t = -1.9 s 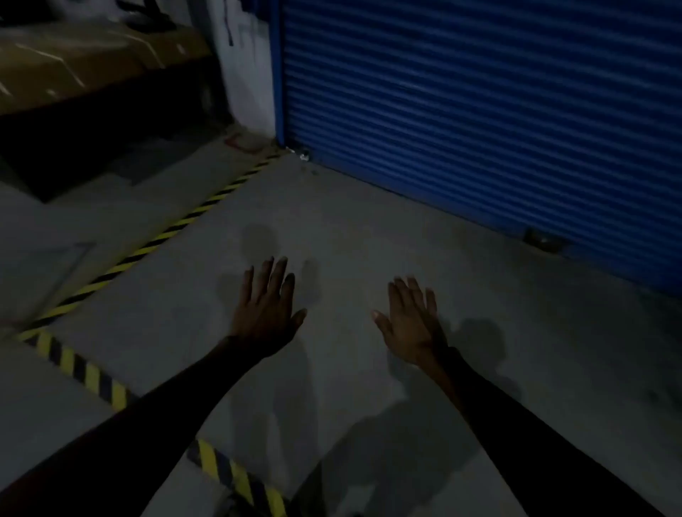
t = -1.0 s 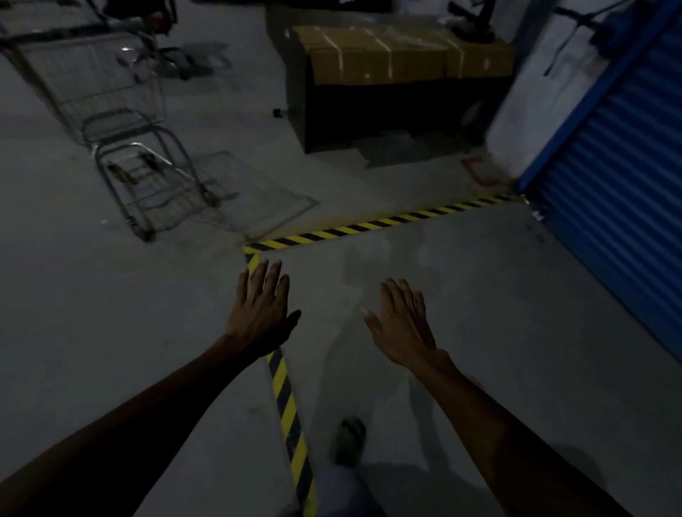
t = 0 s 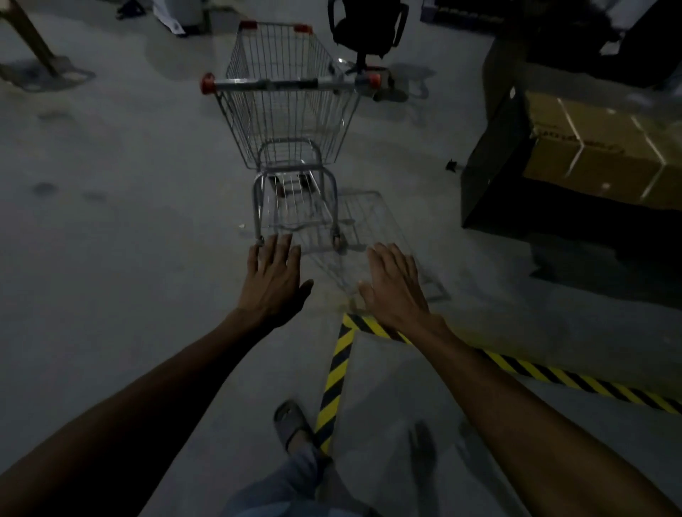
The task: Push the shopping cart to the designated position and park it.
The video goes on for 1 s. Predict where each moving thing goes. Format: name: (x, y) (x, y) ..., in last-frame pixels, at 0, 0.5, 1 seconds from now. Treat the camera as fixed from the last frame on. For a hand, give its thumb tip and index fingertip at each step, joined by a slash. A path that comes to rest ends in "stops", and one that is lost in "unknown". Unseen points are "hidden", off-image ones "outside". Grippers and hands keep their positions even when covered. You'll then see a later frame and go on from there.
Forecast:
metal shopping cart with red corners: (288, 117) (288, 117) (290, 65)
left hand: (310, 280)/(292, 246) (294, 149)/(282, 117) (277, 104)/(270, 86)
right hand: (363, 283)/(372, 249) (323, 147)/(328, 123) (311, 98)/(307, 87)

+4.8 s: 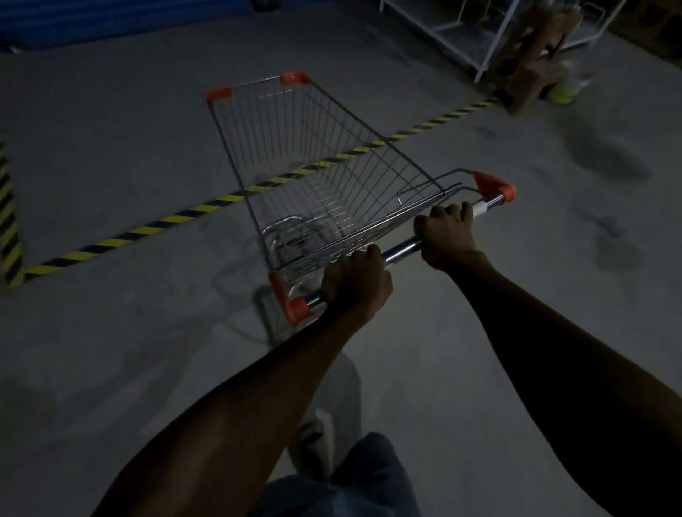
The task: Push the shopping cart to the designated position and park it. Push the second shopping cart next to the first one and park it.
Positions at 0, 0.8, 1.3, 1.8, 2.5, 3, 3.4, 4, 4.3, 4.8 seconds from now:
metal shopping cart with red corners: (320, 192) (300, 132) (207, 60) (132, 18) outside outside outside outside hidden hidden
left hand: (384, 266)/(372, 255) (332, 199)/(321, 185) (252, 106)/(251, 97) (163, 65)/(162, 48) (81, 23)/(91, 19) (89, 29)/(79, 9) (146, 32)/(141, 5) (336, 93)/(348, 80) (429, 139)/(450, 129) (602, 213)/(637, 211)
right hand: (428, 245)/(426, 227) (381, 180)/(381, 169) (298, 105)/(297, 100) (199, 64)/(200, 55) (134, 26)/(134, 18) (125, 31)/(130, 20) (152, 21)/(170, 12) (347, 95)/(373, 95) (442, 157)/(472, 164) (621, 234)/(648, 269)

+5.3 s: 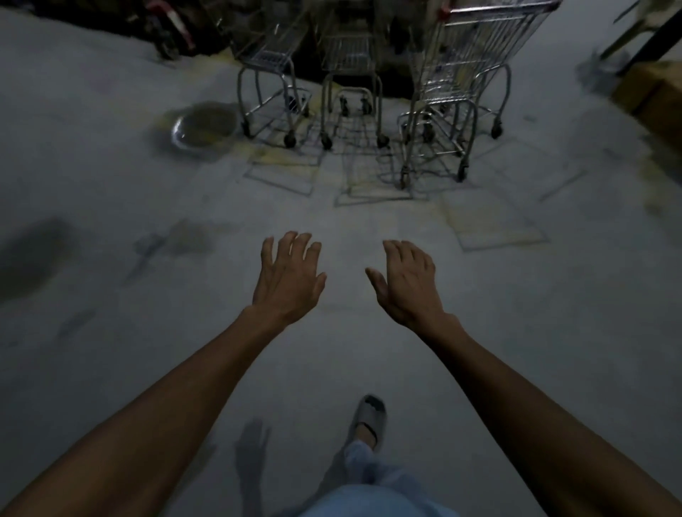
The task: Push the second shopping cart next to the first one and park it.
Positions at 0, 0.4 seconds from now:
left hand: (321, 273)/(311, 242) (392, 180)/(387, 157)
right hand: (372, 266)/(388, 247) (433, 172)/(445, 169)

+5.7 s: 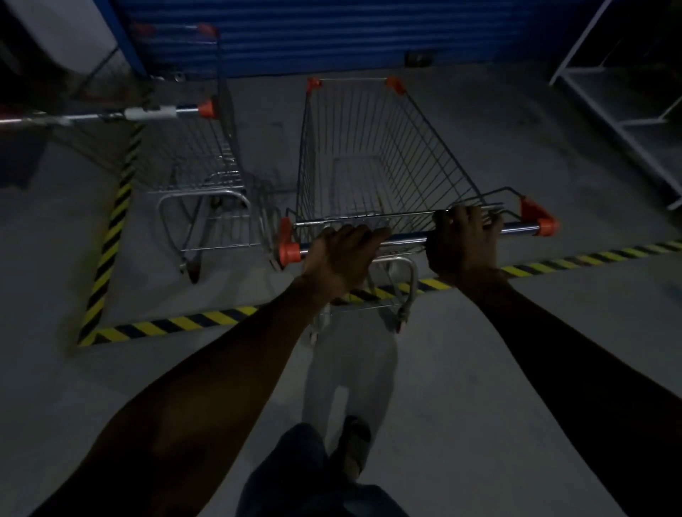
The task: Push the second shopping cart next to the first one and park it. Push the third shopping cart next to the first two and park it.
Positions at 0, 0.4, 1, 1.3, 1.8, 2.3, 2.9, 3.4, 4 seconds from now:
metal shopping cart with red corners: (373, 187) (360, 143) (325, 109) (312, 100) (310, 119) (310, 119) hidden hidden hidden
left hand: (372, 249)/(381, 229) (364, 169)/(374, 153) (323, 91)/(332, 81) (321, 87)/(315, 76) (345, 121)/(336, 94) (496, 208)/(495, 191) outside outside unknown
right hand: (433, 246)/(446, 224) (411, 168)/(419, 150) (363, 105)/(370, 88) (368, 127)/(376, 110) (381, 152)/(390, 139) (517, 207)/(535, 205) outside outside unknown

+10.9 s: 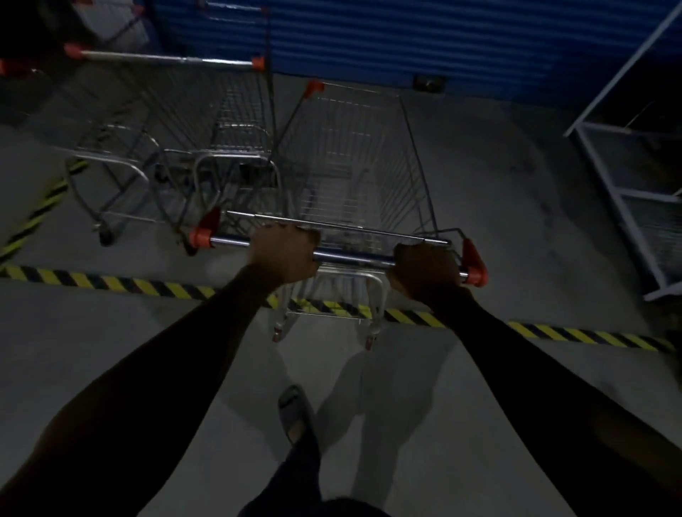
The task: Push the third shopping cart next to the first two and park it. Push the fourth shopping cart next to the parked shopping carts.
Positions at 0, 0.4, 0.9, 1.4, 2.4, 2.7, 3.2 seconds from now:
metal shopping cart with red handle ends: (346, 203) (352, 125) (363, 71) (366, 61) (348, 103) (348, 103) hidden
left hand: (317, 260)/(307, 244) (356, 181)/(353, 169) (359, 117)/(357, 108) (352, 103)/(350, 95) (444, 205)/(462, 184) (553, 343)/(587, 330) outside
right hand: (395, 276)/(409, 271) (416, 194)/(422, 191) (408, 129)/(416, 129) (396, 121)/(409, 117) (467, 212)/(500, 206) (582, 378)/(630, 400) outside

